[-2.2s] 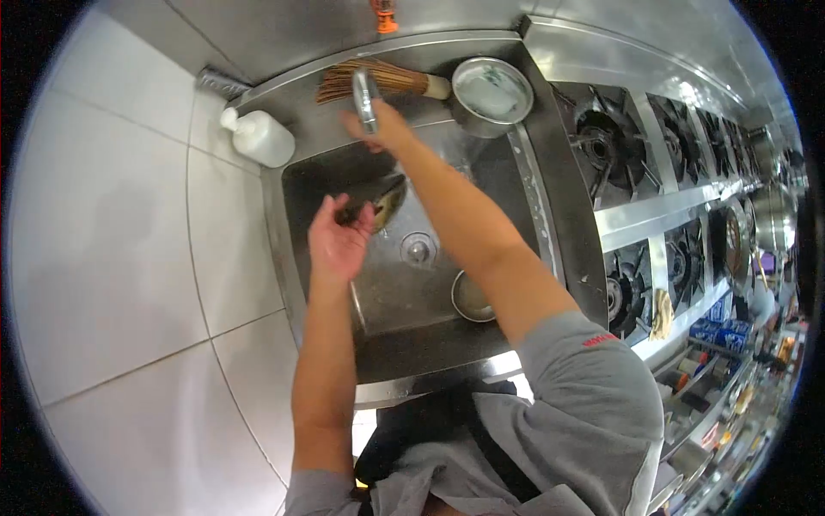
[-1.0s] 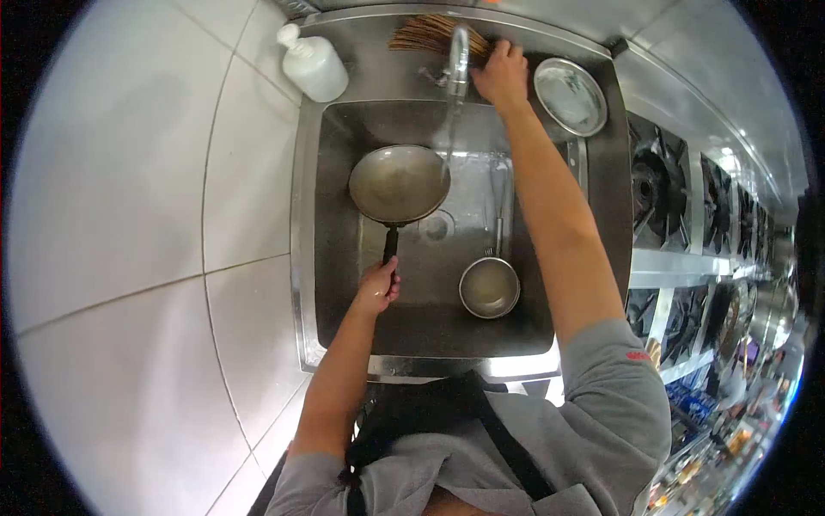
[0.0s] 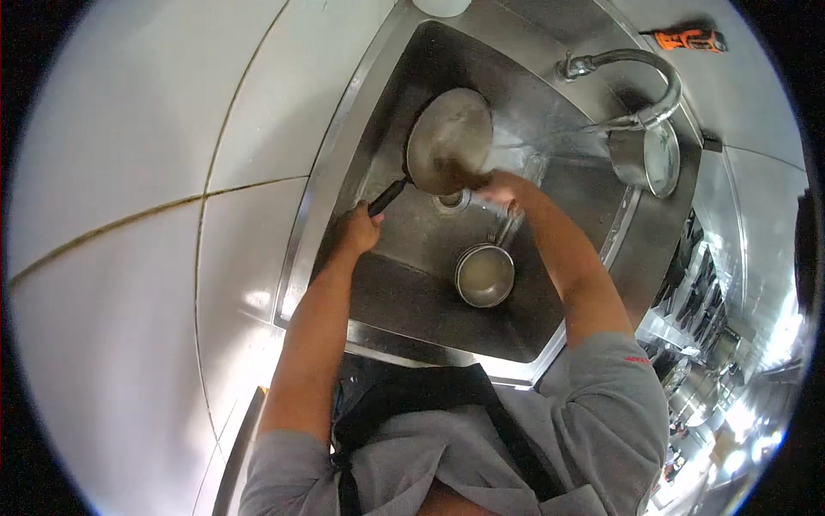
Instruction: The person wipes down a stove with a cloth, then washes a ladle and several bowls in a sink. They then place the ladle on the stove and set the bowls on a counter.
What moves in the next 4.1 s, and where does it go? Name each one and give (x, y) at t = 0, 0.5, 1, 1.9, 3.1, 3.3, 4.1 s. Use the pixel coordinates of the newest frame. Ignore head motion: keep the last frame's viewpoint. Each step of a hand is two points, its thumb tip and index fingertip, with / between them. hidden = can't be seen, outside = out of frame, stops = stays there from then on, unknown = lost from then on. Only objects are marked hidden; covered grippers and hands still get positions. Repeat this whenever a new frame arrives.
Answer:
bamboo wok brush: (469, 181) (496, 154) (448, 177) (450, 124) (456, 128) (452, 137) (470, 173)
left hand: (378, 215)/(365, 207) (381, 213)/(368, 206) (379, 220)/(367, 215) (386, 212)/(376, 226) stops
right hand: (476, 197)/(476, 184) (490, 184)/(497, 167) (462, 173)/(468, 166) (450, 141)/(459, 128) (469, 166)/(468, 154) (463, 158)/(467, 145) (493, 175)/(486, 156)

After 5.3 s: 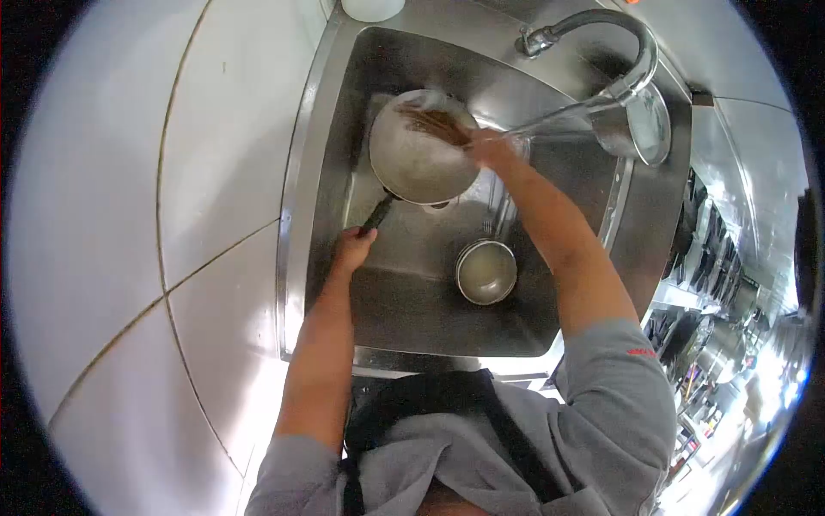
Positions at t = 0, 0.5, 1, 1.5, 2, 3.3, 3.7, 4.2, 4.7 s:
frying pan with black handle: (424, 147) (428, 146) (457, 160) (560, 163) (494, 180) (479, 191) (546, 223) (497, 225) (498, 184)
bamboo wok brush: (449, 130) (458, 183) (523, 169) (661, 120) (597, 14) (599, 22) stops
gray-green scouring cloth: hidden hidden (653, 124) (653, 124) (653, 124) (643, 107) (470, 176) (413, 198) (428, 207)
left hand: (373, 230)/(365, 240) (375, 227)/(366, 235) (394, 219)/(383, 221) (583, 91)/(574, 104) (456, 256)/(449, 258) (419, 361)/(406, 355) (463, 371)/(451, 363) (432, 370)/(421, 363) (426, 343)/(418, 335)
right hand: (463, 175)/(462, 155) (478, 189)/(484, 181) (516, 201)/(534, 179) (614, 157)/(660, 140) (575, 60)/(618, 37) (645, 118)/(668, 101) (481, 178)/(487, 157) (415, 216)/(411, 192) (444, 229)/(437, 206)

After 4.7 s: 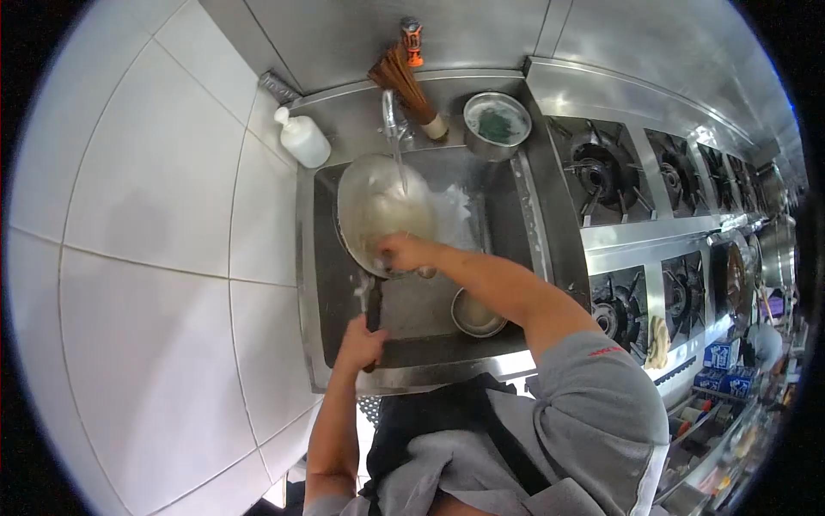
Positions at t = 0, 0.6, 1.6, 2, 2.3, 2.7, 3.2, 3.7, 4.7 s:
frying pan with black handle: (385, 215) (409, 213) (394, 222) (386, 220) (392, 221) (367, 239) (398, 245) (368, 299) (639, 340)
gray-green scouring cloth: (383, 258) (491, 124) stops
left hand: (387, 331)/(381, 327) (418, 332)/(406, 328) (404, 344)/(393, 341) (402, 340)/(390, 336) (390, 344)/(383, 340) (360, 338)/(352, 333) (346, 365)/(339, 348) (372, 432)/(365, 427) (605, 446)/(602, 446)
right hand: (389, 263)/(380, 252) (434, 183)/(422, 162) (411, 214)/(395, 193) (419, 228)/(401, 208) (421, 268)/(406, 261) (381, 171)/(381, 170) (476, 210)/(477, 203) (463, 417)/(466, 400) (550, 502)/(548, 501)

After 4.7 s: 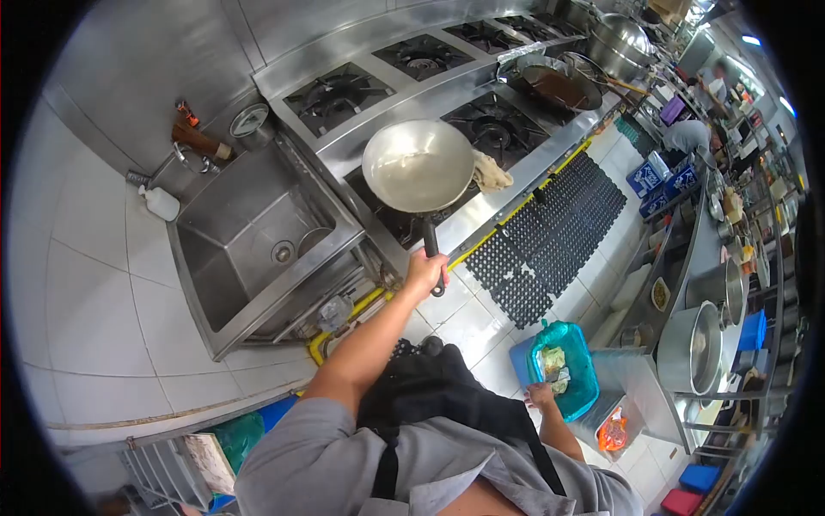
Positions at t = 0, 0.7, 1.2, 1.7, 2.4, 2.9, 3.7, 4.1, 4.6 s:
gray-green scouring cloth: (245, 126) (245, 126) (245, 126) (245, 126) (241, 126) (255, 127) (238, 215) (248, 221) (251, 204)
small steel bowl: (313, 241) (313, 241) (313, 241) (308, 245) (251, 231) (230, 204) (231, 207) (221, 210) (225, 201)
left hand: (448, 258)/(444, 260) (417, 274)/(428, 280) (199, 192)/(203, 194) (294, 242)/(292, 246) (243, 234)/(243, 233) (226, 218)/(228, 208) (227, 227)/(225, 222) (221, 226)/(219, 218) (235, 212)/(242, 206)
right hand: (526, 386)/(527, 387) (515, 360)/(515, 363) (356, 291)/(359, 296) (311, 243)/(326, 243) (225, 125)/(235, 118) (238, 136)/(248, 125) (232, 218)/(228, 215) (240, 221)/(236, 215) (235, 191)/(241, 201)

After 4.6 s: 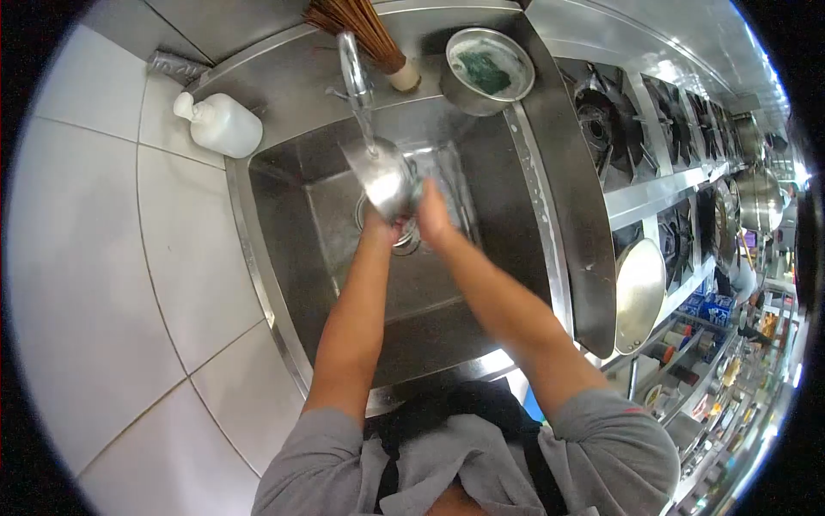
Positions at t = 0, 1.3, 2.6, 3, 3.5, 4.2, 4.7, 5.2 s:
gray-green scouring cloth: (419, 191) (364, 174) (390, 197) (407, 250) (456, 248) (437, 249) (444, 238) (443, 251)
small steel bowl: (383, 178) (431, 295) stops
small steel bowl: (386, 223) (386, 223) (394, 205) (412, 240) (434, 289) stops
steel bowl: hidden (400, 226) (400, 226) (402, 228) (403, 230) (358, 184) (375, 183) (383, 180)
left hand: (379, 185)/(394, 178) (406, 269)/(394, 253) (371, 186)/(386, 189) (383, 215)/(385, 213) (395, 259)/(392, 251) (387, 207)/(379, 213) (390, 220)/(389, 220) (392, 216)/(391, 217)
right hand: (416, 176)/(408, 185) (364, 152)/(354, 161) (389, 198)/(393, 189) (407, 246)/(408, 243) (452, 237)/(454, 239) (434, 238)/(433, 239) (444, 227)/(441, 226) (444, 240)/(442, 240)

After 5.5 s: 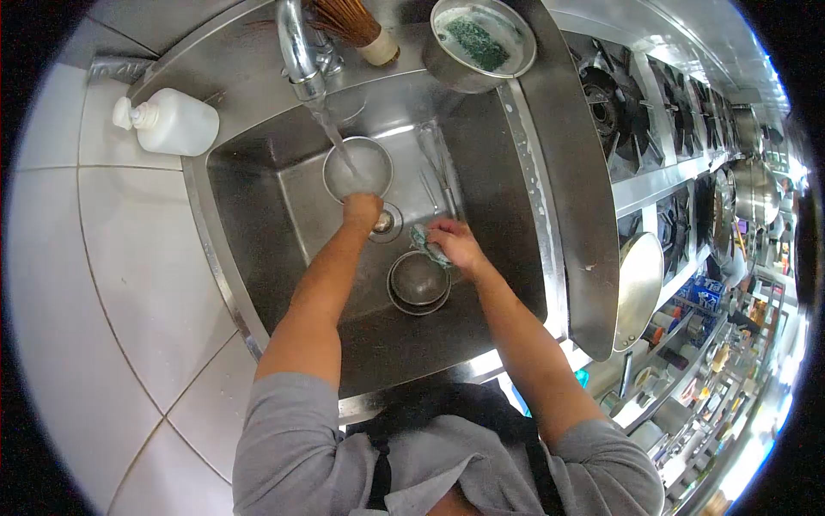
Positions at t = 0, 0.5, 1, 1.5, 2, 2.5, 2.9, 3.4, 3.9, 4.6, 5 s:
gray-green scouring cloth: (429, 246) (431, 251) (430, 256) (427, 213) (354, 174) (376, 166) (467, 28) (370, 136) (381, 205) (438, 245) (430, 229)
steel bowl: (357, 170) (360, 175) (357, 176) (363, 177) (335, 195) (380, 197) (388, 178) (370, 185) (355, 211) (409, 284) (409, 284)
left hand: (373, 206)/(369, 206) (368, 217)/(367, 208) (371, 217)/(370, 208) (342, 151)/(350, 156) (306, 174)/(324, 168) (335, 164)/(384, 173) (356, 169)/(354, 144) (356, 204)/(335, 159) (345, 220)/(331, 180) (390, 227)/(382, 208) (378, 206)/(368, 199)
right hand: (429, 236)/(427, 233) (431, 241)/(429, 238) (427, 245)/(427, 241) (423, 212)/(425, 199) (357, 181)/(359, 155) (366, 179)/(378, 143) (457, 41)/(455, 20) (367, 160)/(361, 127) (381, 201)/(369, 188) (431, 238)/(433, 235) (433, 226)/(434, 223)

